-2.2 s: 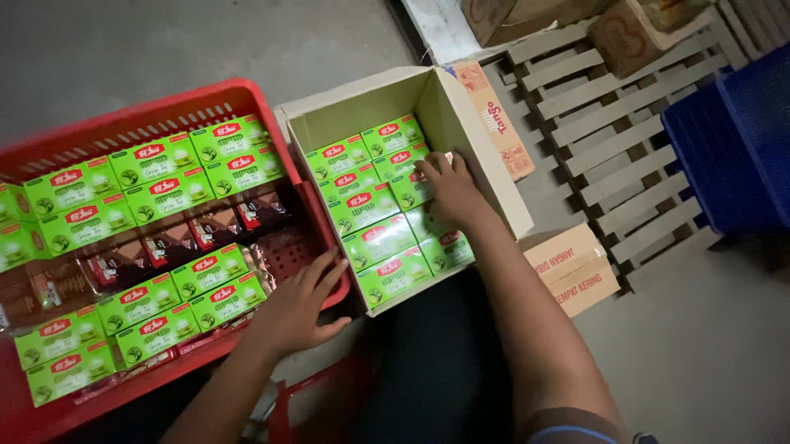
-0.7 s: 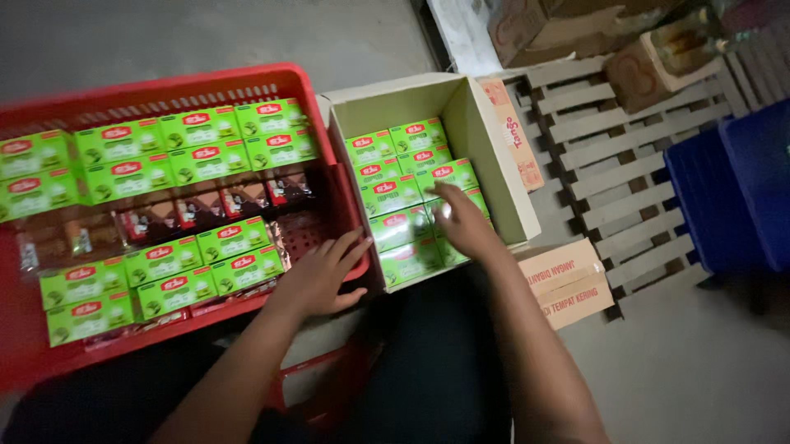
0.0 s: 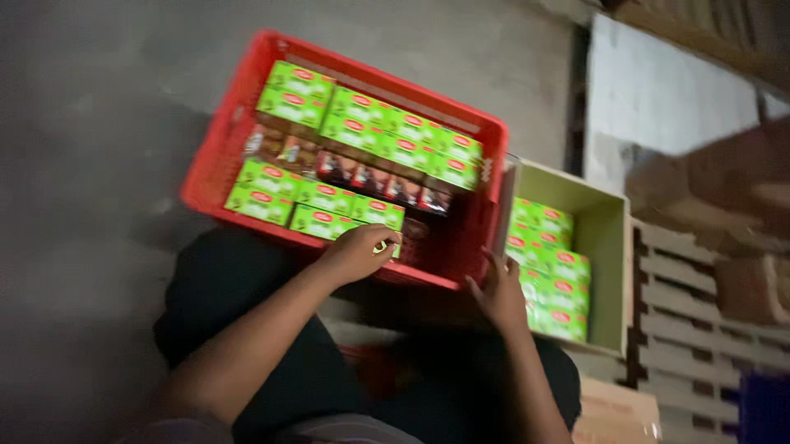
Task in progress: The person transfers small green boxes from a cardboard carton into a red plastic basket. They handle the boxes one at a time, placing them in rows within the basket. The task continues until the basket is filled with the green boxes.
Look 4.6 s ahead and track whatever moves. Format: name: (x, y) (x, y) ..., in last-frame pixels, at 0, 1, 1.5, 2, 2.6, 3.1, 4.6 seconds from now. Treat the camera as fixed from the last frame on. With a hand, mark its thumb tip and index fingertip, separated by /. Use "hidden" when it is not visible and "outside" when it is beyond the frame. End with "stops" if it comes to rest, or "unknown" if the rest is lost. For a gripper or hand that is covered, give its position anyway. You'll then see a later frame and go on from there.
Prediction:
small green tea box: (291, 106) (307, 117) (311, 122) (325, 121) (456, 279) (563, 289) (516, 222)
left hand: (392, 246)/(398, 244) (303, 135)/(272, 94) (275, 122)/(268, 92) (314, 128)/(301, 91) (454, 300)/(465, 248) (460, 314)/(494, 264) (463, 312)/(493, 280)

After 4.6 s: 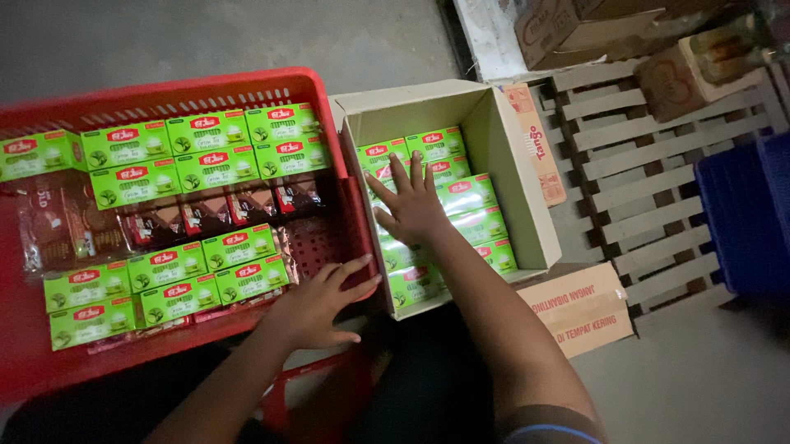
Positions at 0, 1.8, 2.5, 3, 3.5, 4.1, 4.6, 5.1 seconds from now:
small green tea box: (35, 153) (35, 153) (39, 157) outside (272, 308) (422, 291) (467, 158) (445, 166)
left hand: (359, 340)/(378, 282) (12, 211)/(7, 196) outside outside (263, 352)/(234, 288) (367, 382)/(356, 279) (361, 327)/(378, 268) (365, 321)/(380, 268)

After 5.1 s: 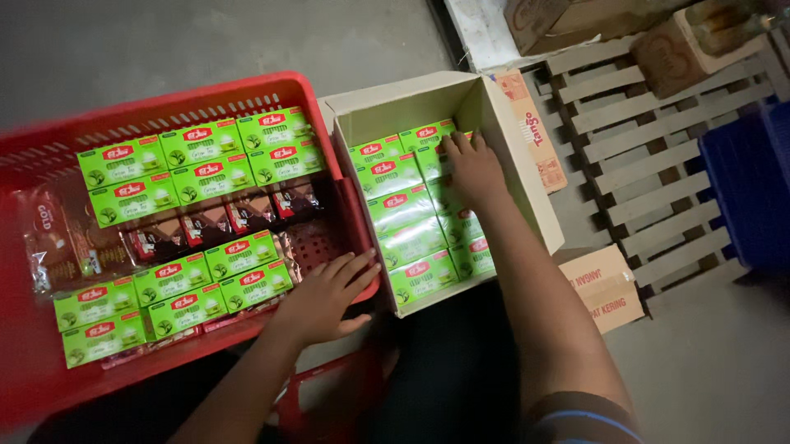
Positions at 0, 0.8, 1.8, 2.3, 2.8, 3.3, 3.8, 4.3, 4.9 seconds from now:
small green tea box: (133, 197) (133, 197) (133, 197) (134, 194) (148, 200) (84, 219) (258, 329) (380, 321) (396, 146)
left hand: (368, 321)/(379, 267) (368, 320)/(378, 268) (129, 288)/(127, 279) (95, 233)/(78, 204) (109, 238)/(80, 197) (85, 257)/(20, 222) (231, 386)/(199, 323) (342, 387)/(325, 300) (368, 344)/(370, 273)
right hand: (452, 178)/(445, 142) (430, 184)/(431, 148) (359, 266)/(376, 246) (383, 253)/(404, 237) (379, 256)/(400, 233) (362, 261)/(382, 235) (310, 337)/(302, 292) (413, 366)/(389, 307) (415, 175)/(410, 138)

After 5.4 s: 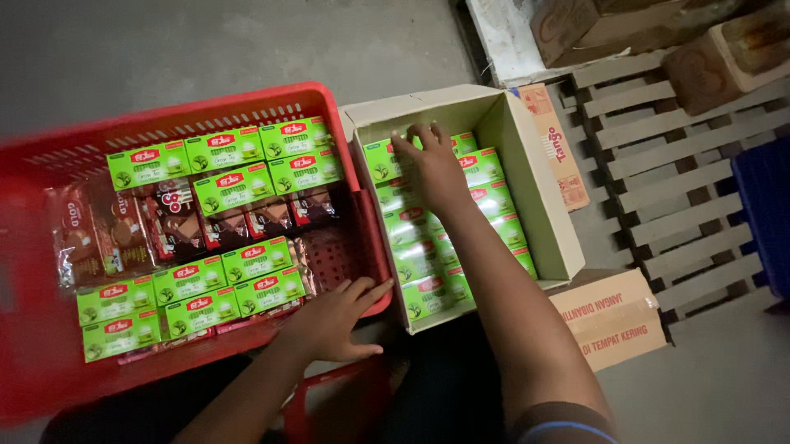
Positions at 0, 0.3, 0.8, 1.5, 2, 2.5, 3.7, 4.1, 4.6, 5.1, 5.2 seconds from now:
small green tea box: (148, 164) (148, 164) (148, 164) (148, 164) (148, 164) (148, 164) (115, 173) (144, 265) (302, 338) (425, 321) (450, 287)
left hand: (384, 353)/(390, 284) (381, 353)/(390, 281) (381, 355)/(388, 283) (380, 357)/(385, 289) (331, 325)/(330, 312) (139, 253)/(143, 236) (95, 203)/(56, 152) (130, 303)/(78, 258) (287, 384)/(251, 323) (376, 384)/(365, 291) (379, 362)/(377, 278)
right hand: (409, 166)/(396, 142) (397, 160)/(383, 141) (373, 198)/(373, 158) (395, 217)/(384, 199) (363, 260)/(382, 220) (366, 262)/(389, 224) (389, 254)/(409, 219) (369, 256)/(393, 220) (340, 324)/(341, 282) (442, 366)/(431, 314) (470, 329)/(468, 279)

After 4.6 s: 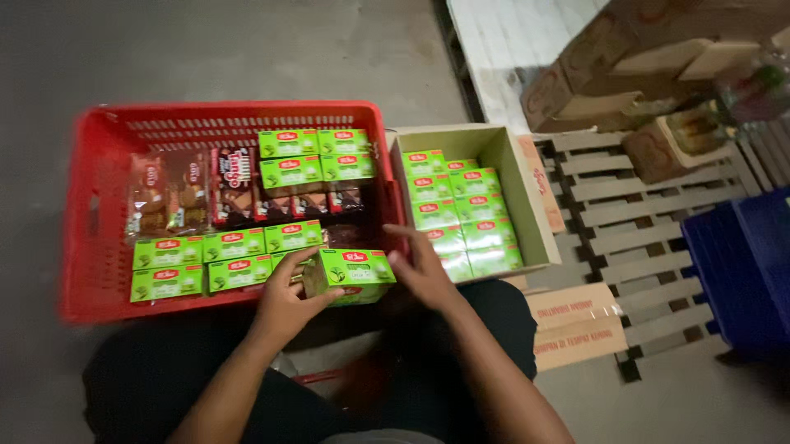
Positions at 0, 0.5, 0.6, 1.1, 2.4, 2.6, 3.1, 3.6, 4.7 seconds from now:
small green tea box: (353, 273) (450, 261) (467, 244) (485, 160) (468, 160) stops
left hand: (343, 299)/(319, 252) (408, 311)/(407, 239) (407, 303)/(413, 236) (397, 288)/(415, 244) (394, 289)/(411, 245) (394, 283)/(413, 244) (404, 276)/(411, 243) (358, 245)/(358, 232) (280, 196)/(264, 174)
right hand: (388, 258)/(392, 228) (464, 289)/(461, 242) (483, 271)/(486, 226) (494, 178)/(499, 148) (450, 174)/(452, 153) (448, 176)/(450, 157) (427, 237)/(423, 235) (393, 245)/(415, 228) (403, 244)/(417, 238)

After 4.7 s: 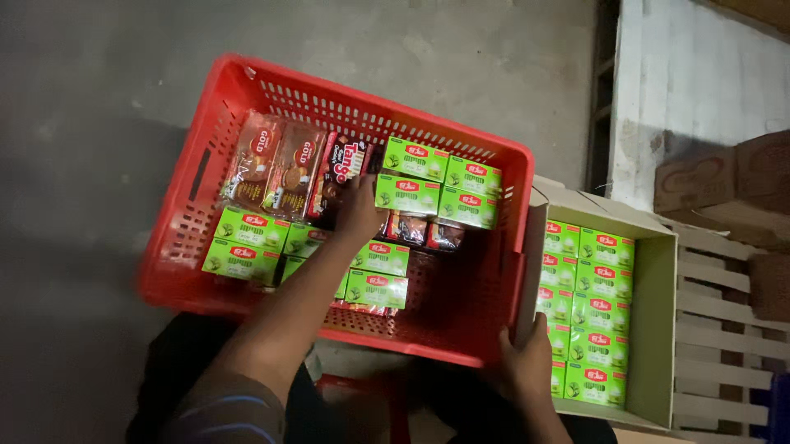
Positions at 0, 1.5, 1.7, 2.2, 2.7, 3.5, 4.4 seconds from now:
small green tea box: (407, 195) outside (606, 400) (585, 399) (554, 389) (580, 394) (580, 394)
left hand: (385, 212)/(378, 182) outside/(499, 378) (494, 427)/(526, 380) (500, 390)/(527, 359) (503, 391)/(534, 360) (460, 345)/(471, 331) (448, 229)/(448, 203)
right hand: (504, 329)/(523, 328) outside/(588, 418) (594, 423)/(628, 385) (589, 422)/(584, 378) (540, 382)/(555, 365) (538, 365)/(557, 337) (509, 325)/(542, 300)

